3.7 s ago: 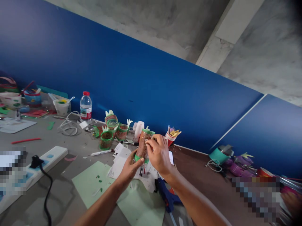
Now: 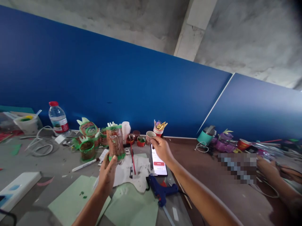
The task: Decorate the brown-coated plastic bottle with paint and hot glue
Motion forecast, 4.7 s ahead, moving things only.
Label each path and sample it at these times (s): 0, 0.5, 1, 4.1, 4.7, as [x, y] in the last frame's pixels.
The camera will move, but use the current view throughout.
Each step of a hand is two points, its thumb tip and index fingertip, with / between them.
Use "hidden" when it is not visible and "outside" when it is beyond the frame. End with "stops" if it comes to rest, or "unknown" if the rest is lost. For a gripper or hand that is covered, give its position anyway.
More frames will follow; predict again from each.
long red paintbrush: [134, 161] [134, 163] [145, 151] [156, 172] [162, 169]
right hand: [151, 140]/[148, 141] [133, 152]/[132, 153] [140, 146]/[137, 146] [145, 165]/[139, 162] [149, 162]/[143, 162]

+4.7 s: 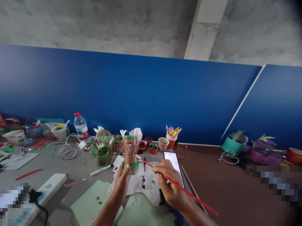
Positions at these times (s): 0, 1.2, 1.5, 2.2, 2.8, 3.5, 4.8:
long red paintbrush: [174, 183] [178, 184] [179, 188] [177, 194] [179, 176] [180, 176] [181, 183]
left hand: [129, 163]/[130, 156] [126, 163]/[132, 158] [127, 163]/[132, 158] [127, 163]/[131, 159] [129, 165]/[133, 157] [131, 167]/[130, 158] [135, 168]/[129, 157]
right hand: [160, 173]/[153, 172] [161, 172]/[155, 174] [161, 177]/[154, 178] [161, 181]/[154, 183] [163, 169]/[157, 171] [165, 170]/[158, 171] [163, 173]/[156, 175]

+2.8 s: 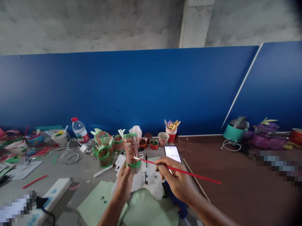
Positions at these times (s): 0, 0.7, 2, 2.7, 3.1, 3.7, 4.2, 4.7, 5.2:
long red paintbrush: [177, 170] [178, 171] [179, 177] [173, 181] [183, 172] [192, 164] [188, 166] [187, 167] [189, 164]
left hand: [129, 164]/[133, 156] [131, 166]/[131, 157] [136, 166]/[129, 156] [136, 165]/[128, 155] [130, 163]/[131, 155] [128, 164]/[130, 157] stops
right hand: [161, 164]/[155, 167] [162, 166]/[156, 167] [160, 169]/[153, 172] [156, 173]/[148, 173] [164, 165]/[157, 167] [174, 156]/[167, 156] [169, 161]/[163, 161] [167, 162]/[161, 162] [170, 157]/[164, 155]

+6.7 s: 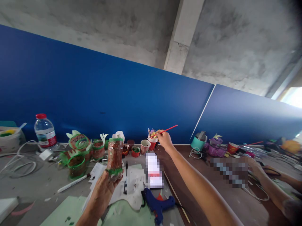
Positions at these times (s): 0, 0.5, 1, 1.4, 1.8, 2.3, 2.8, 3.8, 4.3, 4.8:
long red paintbrush: [164, 131] [154, 135] [150, 137] [150, 136] [151, 135] [157, 130] hidden hidden [154, 132] [154, 132]
right hand: [157, 131]/[155, 134] [148, 136]/[150, 134] [146, 139]/[147, 137] [145, 139]/[147, 137] [146, 138]/[148, 135] [151, 134]/[153, 133] unknown

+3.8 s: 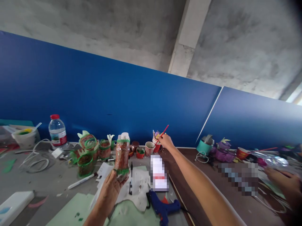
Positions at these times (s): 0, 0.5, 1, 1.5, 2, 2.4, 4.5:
long red paintbrush: hidden [159, 134] [158, 134] [159, 135] [159, 137] [153, 140] [158, 140]

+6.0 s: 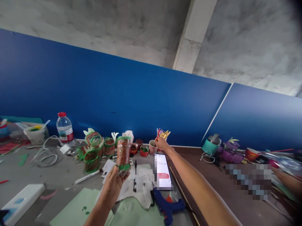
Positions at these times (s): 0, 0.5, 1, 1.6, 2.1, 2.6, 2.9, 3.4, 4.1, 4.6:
long red paintbrush: [158, 137] [165, 132] [160, 135] [168, 133] [164, 132] [165, 129] [166, 127] [153, 139] [151, 139] [165, 137]
right hand: [154, 138]/[155, 136] [160, 134]/[161, 132] [156, 137]/[157, 134] [163, 133]/[164, 132] [158, 135]/[160, 133] unknown

